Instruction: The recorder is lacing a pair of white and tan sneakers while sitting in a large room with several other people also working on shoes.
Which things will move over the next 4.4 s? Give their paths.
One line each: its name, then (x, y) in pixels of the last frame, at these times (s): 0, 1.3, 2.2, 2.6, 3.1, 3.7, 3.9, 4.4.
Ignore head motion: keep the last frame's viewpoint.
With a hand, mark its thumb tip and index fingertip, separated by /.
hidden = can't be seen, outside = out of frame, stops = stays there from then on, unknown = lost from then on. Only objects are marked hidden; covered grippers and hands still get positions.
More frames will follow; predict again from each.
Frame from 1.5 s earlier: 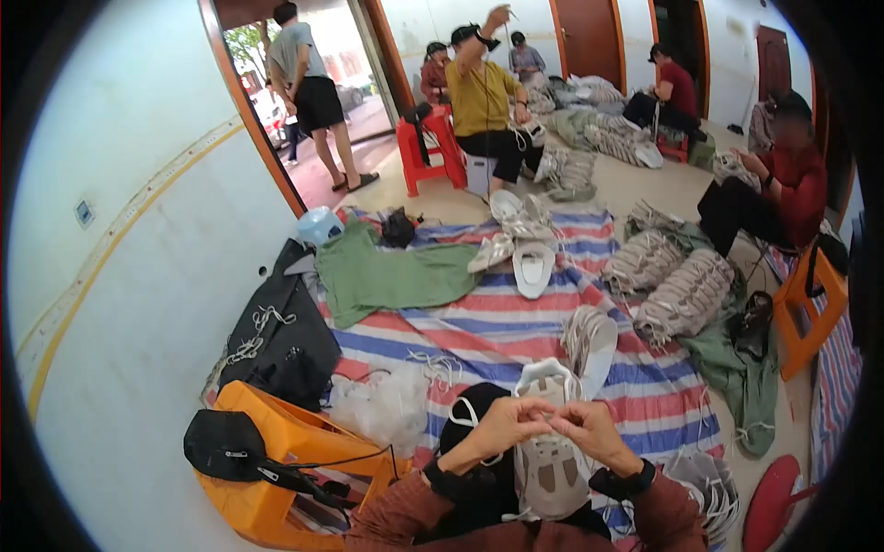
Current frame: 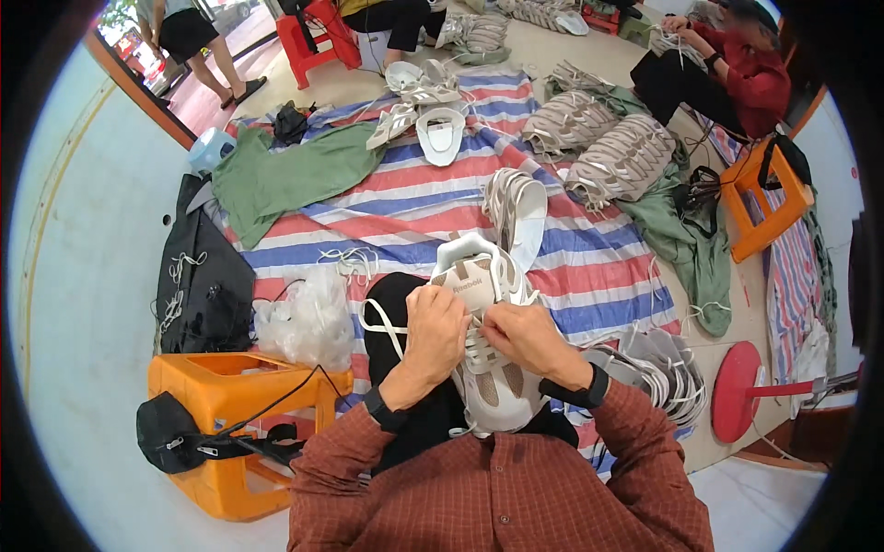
white shoelace: (479, 345) (477, 342) (478, 344) (481, 328) (476, 339) (466, 325) (472, 329) (473, 330)
left hand: (468, 320)/(464, 313) (454, 320)/(450, 318) (460, 332)/(460, 324) (449, 325)/(446, 319) (441, 306)/(443, 297) (280, 309)/(275, 300) (398, 298)/(391, 277) (431, 327)/(417, 320)
right hand: (486, 331)/(493, 322) (506, 293)/(505, 280) (488, 307)/(481, 295) (537, 264)/(539, 249) (494, 299)/(493, 291) (513, 287)/(506, 272) (500, 298)/(487, 289) (495, 302)/(494, 293)

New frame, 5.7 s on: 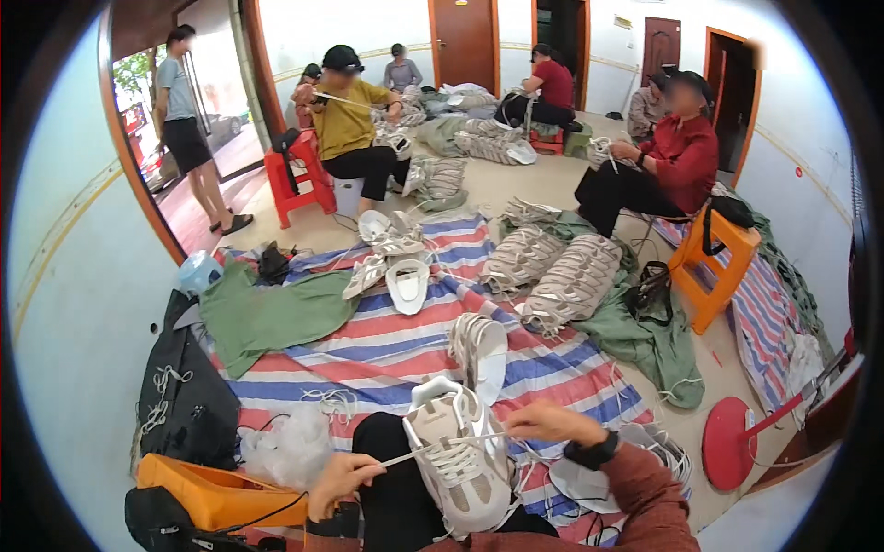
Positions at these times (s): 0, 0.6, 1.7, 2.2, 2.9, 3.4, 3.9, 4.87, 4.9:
white shoelace: (452, 451) (451, 448) (485, 438) (464, 449) (466, 456) (455, 457) (457, 463) (455, 472) (454, 472)
left hand: (380, 468)/(379, 472) (276, 447)/(282, 448) (285, 419)/(284, 415) (402, 412)/(409, 408) (470, 419)/(474, 420) (420, 443)/(425, 443) (429, 449)/(431, 455) (426, 450)/(428, 434) (426, 449)/(427, 434)
right hand: (512, 433)/(513, 431) (663, 381)/(663, 378) (623, 384)/(620, 380) (499, 427)/(498, 429) (488, 428)/(491, 424) (450, 439)/(447, 432) (450, 449)/(439, 440) (436, 445)/(436, 439) (436, 445)/(435, 438)

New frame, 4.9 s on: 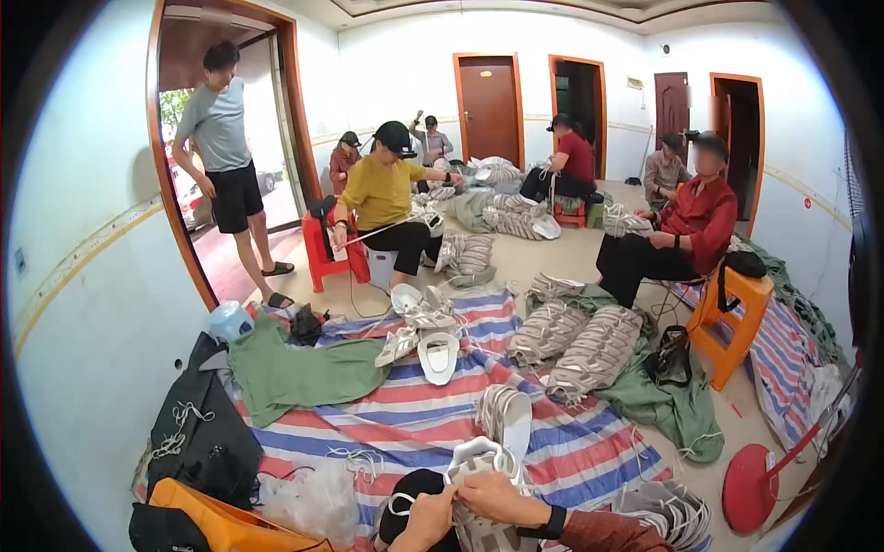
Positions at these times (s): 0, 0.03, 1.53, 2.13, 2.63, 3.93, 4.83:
white shoelace: (481, 523) (480, 524) (484, 506) (482, 506) (486, 502) (496, 508) (488, 500)
left hand: (455, 504)/(458, 489) (455, 503)/(457, 489) (455, 521)/(450, 516) (444, 500)/(435, 497) (442, 501)/(438, 499) (502, 481)/(501, 478) (452, 465)/(450, 460)
right hand: (464, 499)/(465, 494) (464, 499)/(464, 493) (498, 486)/(495, 479) (494, 482)/(487, 475) (507, 468)/(500, 457) (512, 484)/(510, 469) (517, 478)/(512, 467)

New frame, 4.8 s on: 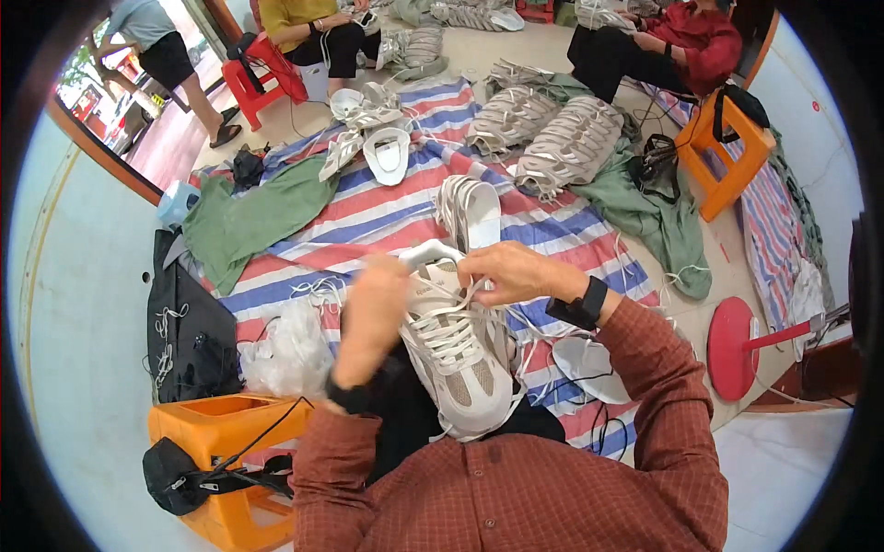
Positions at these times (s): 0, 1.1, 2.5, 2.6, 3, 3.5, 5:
left hand: (398, 284)/(393, 278) (280, 314)/(271, 307) (393, 314)/(392, 308) (396, 316)/(392, 308) (400, 320)/(389, 312) (350, 321)/(335, 306) (341, 347)/(346, 343)
right hand: (480, 297)/(472, 282) (483, 312)/(482, 302) (475, 304)/(478, 300) (472, 303)/(476, 300) (467, 298)/(462, 288) (462, 307)/(458, 301) (549, 272)/(553, 277)

